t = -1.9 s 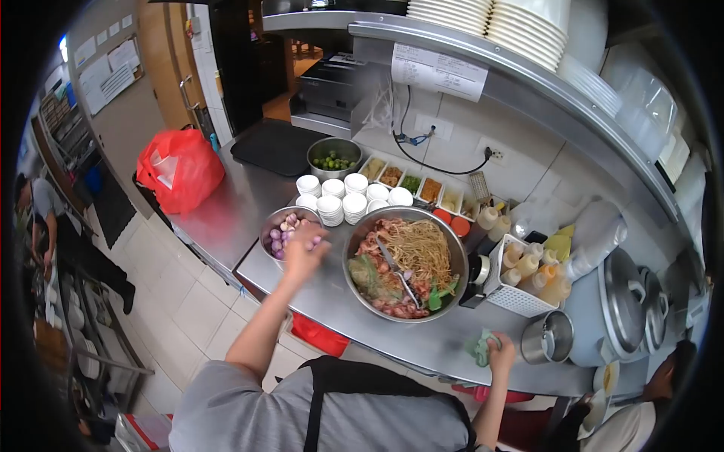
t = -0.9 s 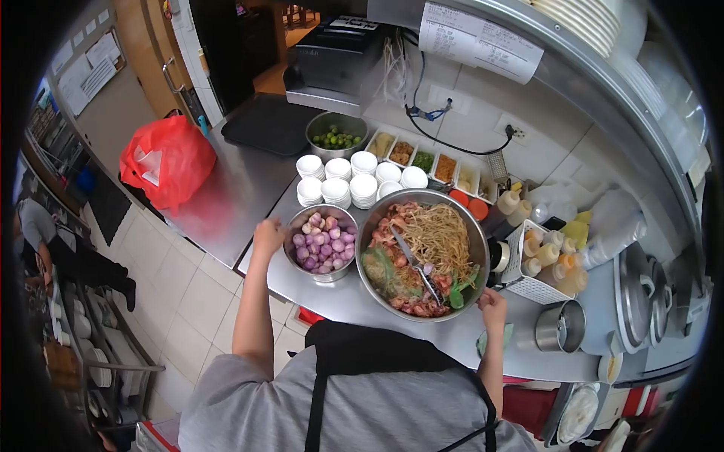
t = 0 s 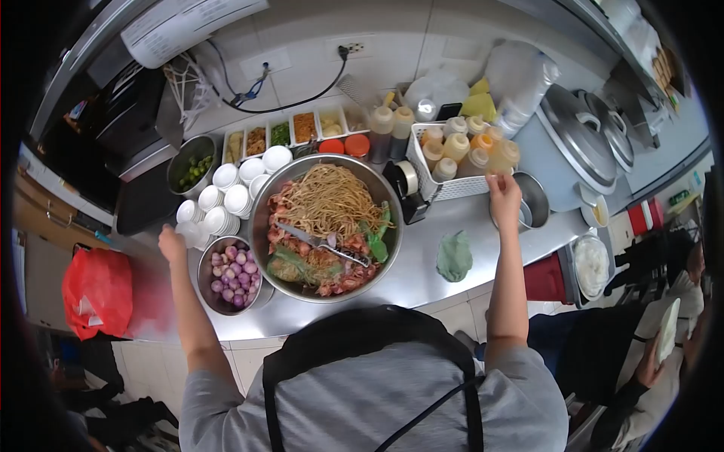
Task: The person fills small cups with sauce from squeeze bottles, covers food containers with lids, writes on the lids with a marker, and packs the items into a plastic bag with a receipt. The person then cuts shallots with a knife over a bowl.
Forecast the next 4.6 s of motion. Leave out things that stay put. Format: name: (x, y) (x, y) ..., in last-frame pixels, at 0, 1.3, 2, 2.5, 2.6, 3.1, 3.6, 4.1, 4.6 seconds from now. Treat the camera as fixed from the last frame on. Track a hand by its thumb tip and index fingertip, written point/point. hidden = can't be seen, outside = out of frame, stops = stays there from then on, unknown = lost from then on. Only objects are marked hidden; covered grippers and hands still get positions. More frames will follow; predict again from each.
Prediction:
small white sauce cup: (192, 234) (250, 232) (282, 224) (325, 224) (331, 223) (335, 220) (334, 222) (272, 216) (171, 248)
squeeze bottle of yellow sauce: (503, 157) (514, 148) (419, 258) (394, 208) (409, 203) (404, 181) (405, 188) (432, 147) (464, 137)
left hand: (172, 233)/(171, 232) (237, 246)/(244, 233) (262, 235)/(272, 222) (299, 230)/(310, 221) (305, 229)/(316, 219) (312, 224)/(321, 217) (311, 227)/(320, 219) (248, 227)/(257, 219) (166, 258)/(168, 256)
right hand: (489, 177)/(492, 176) (524, 166)/(508, 157) (423, 259)/(456, 232) (408, 223)/(400, 180) (410, 212)/(379, 183) (397, 193)/(358, 186) (403, 198)/(364, 186) (417, 152)/(441, 108) (453, 135)/(482, 117)

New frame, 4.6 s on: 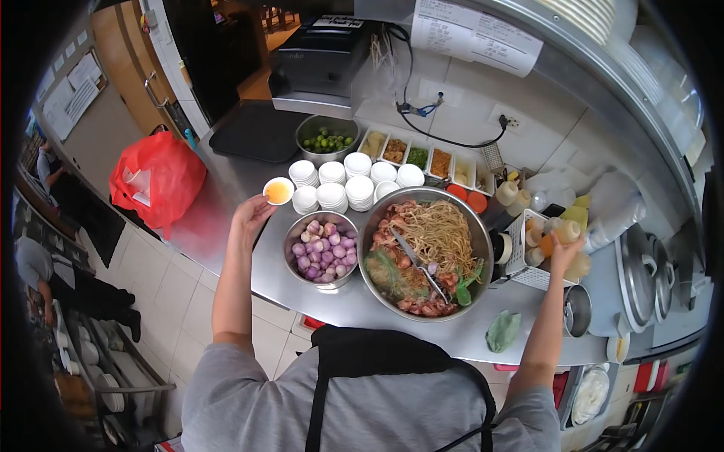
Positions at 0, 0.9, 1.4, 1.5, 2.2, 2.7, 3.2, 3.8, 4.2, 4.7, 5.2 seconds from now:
small white sauce cup: (278, 191) (284, 217) stops
small white sauce cup: hidden hidden (293, 182) (302, 181) (424, 218) (440, 235) (436, 232) (265, 189) (258, 198) (268, 186) (268, 186)
small white sauce cup: hidden hidden hidden hidden hidden hidden hidden (305, 199) (305, 199) (303, 199) (410, 230)
squeeze bottle of orange-red sauce: hidden hidden (571, 247) (567, 250) (579, 214) (518, 244) (513, 236) (515, 235) (532, 243) (536, 246) (501, 230)
left hand: (266, 196)/(267, 195) (293, 192)/(287, 192) (283, 181)/(282, 180) (293, 181)/(290, 178) (408, 217)/(411, 215) (426, 229)/(429, 230) (421, 226)/(425, 226) (254, 195)/(257, 195) (249, 202)/(248, 204) (292, 193)/(289, 192) (395, 225)/(399, 220)
right hand: (554, 232)/(580, 228) (588, 234)/(596, 228) (564, 245)/(573, 241) (559, 247)/(571, 237) (557, 222)/(587, 193) (514, 238)/(491, 218) (509, 236)/(490, 215) (501, 249)/(529, 218) (516, 257)/(545, 232) (517, 259)/(548, 233) (503, 237)/(493, 204)

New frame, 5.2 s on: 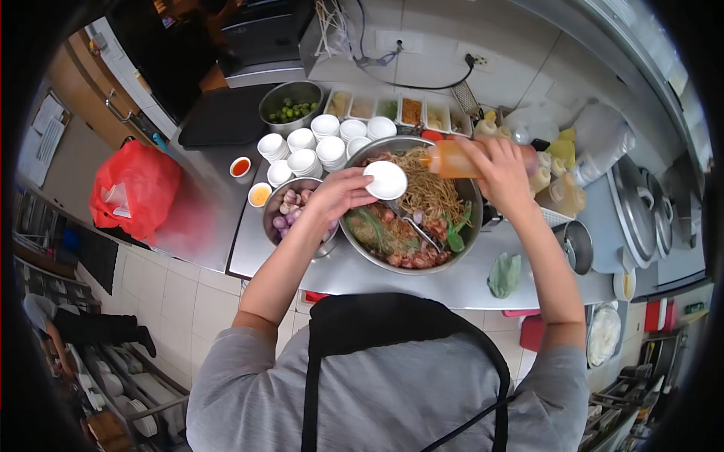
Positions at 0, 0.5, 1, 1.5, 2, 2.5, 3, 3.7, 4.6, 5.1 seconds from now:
small white sauce cup: (385, 180) (421, 185) (420, 182) (238, 179) (225, 214) (235, 196) stops
squeeze bottle of orange-red sauce: (477, 159) (488, 163) (478, 164) (573, 161) (566, 173) (558, 182) stops
left hand: (367, 176)/(371, 172) (405, 179)/(410, 178) (398, 177)/(403, 172) (226, 185)/(229, 182) (219, 218)/(219, 220) (217, 224)/(220, 222) (218, 224)/(221, 221) (221, 213)/(225, 214) (230, 177)/(227, 174) (325, 205)/(326, 192)
right hand: (484, 171)/(466, 136) (489, 169)/(462, 152) (485, 194)/(494, 151) (560, 159)/(583, 149) (503, 76)/(512, 59) (393, 11)/(389, 11) (398, 23)/(395, 31) (416, 44)/(415, 46) (423, 233)/(422, 224) (441, 219)/(439, 208)

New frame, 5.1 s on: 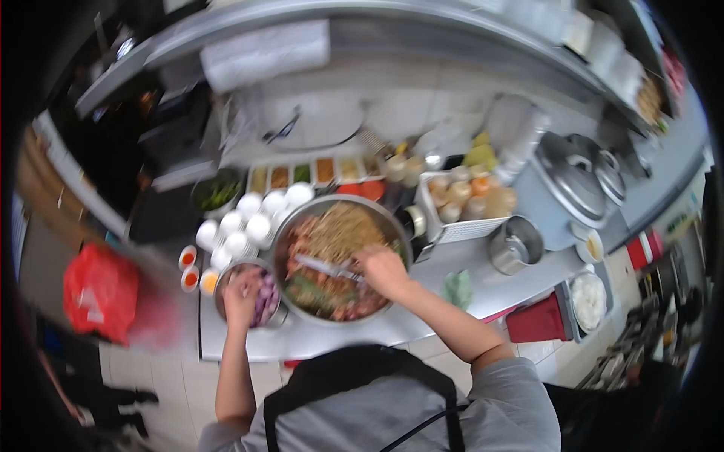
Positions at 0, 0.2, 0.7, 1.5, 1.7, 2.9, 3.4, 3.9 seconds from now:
small clear plastic lid: hidden hidden hidden hidden hidden (609, 13) outside (604, 20)
left hand: (260, 284)/(257, 272) (287, 258)/(282, 241) (541, 135)/(552, 118) (625, 53)/(628, 49) (627, 52)/(626, 46) outside outside (609, 8)/(607, 5)
right hand: (365, 268)/(359, 260) (407, 231)/(414, 225) (645, 99)/(647, 97) (579, 8)/(579, 5) (573, 8)/(574, 6) (620, 13)/(617, 13) outside (616, 32)/(616, 30)

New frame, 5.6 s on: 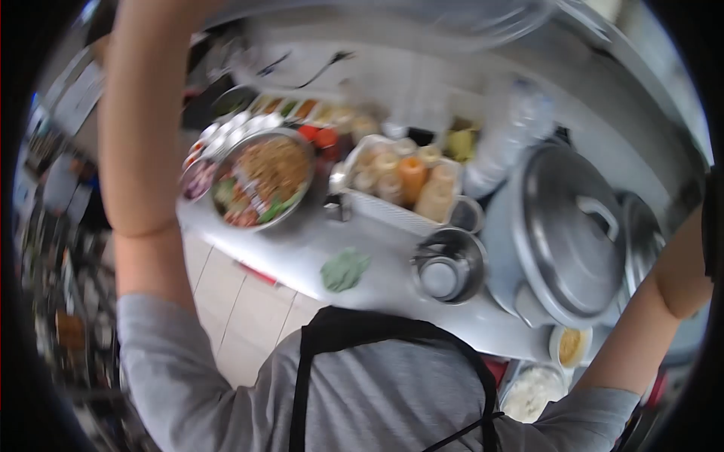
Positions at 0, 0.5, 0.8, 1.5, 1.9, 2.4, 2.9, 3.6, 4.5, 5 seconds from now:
small clear plastic lid: hidden (211, 276) (148, 270) (151, 187) (161, 171) (162, 175) (166, 175) (153, 176) (178, 187) (178, 187)
large clear plastic lid: hidden (206, 243) (158, 282) (146, 232) (149, 202) (155, 196) (155, 193) (144, 166) (153, 167) (154, 167)
small white paper food container: (168, 175) (168, 175) (168, 175) (168, 175) (168, 175) (167, 178) (169, 178) (157, 173) (178, 188) (178, 188)
left hand: outside (193, 268)/(202, 264) (146, 275)/(153, 275) (144, 210)/(150, 210) (151, 179)/(156, 184) (160, 172)/(163, 167) (160, 172)/(164, 167) (146, 165)/(147, 163) (140, 160)/(145, 159) (148, 161)/(153, 161)

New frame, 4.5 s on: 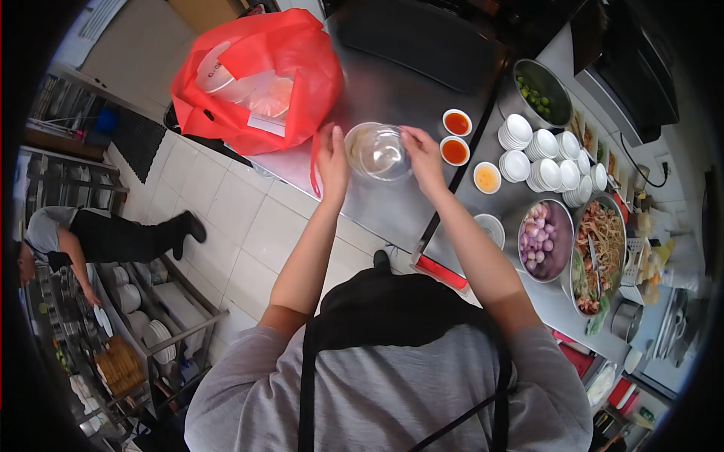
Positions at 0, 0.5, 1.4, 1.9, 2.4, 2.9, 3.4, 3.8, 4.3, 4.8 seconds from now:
large clear plastic lid: (382, 153) (369, 147) (391, 185) stops
large white paper container of dumplings: (369, 148) (370, 152) (391, 189) (391, 189) (391, 189) (391, 188) (387, 188) stops
left hand: (342, 130)/(340, 124) (346, 128)/(353, 128) (379, 162)/(382, 157) (381, 161)/(384, 156) (382, 161)/(385, 157) (369, 172)/(367, 167) (378, 185)/(368, 161) (378, 183)/(365, 157) (532, 209)/(543, 178) (607, 341)/(612, 332)
right hand: (404, 135)/(401, 129) (383, 128)/(383, 127) (398, 161)/(398, 156) (396, 159)/(398, 156) (395, 160)/(398, 158) (399, 164)/(399, 158) (395, 172)/(396, 152) (411, 173)/(427, 141) (642, 302)/(649, 302) (613, 280)/(621, 281)

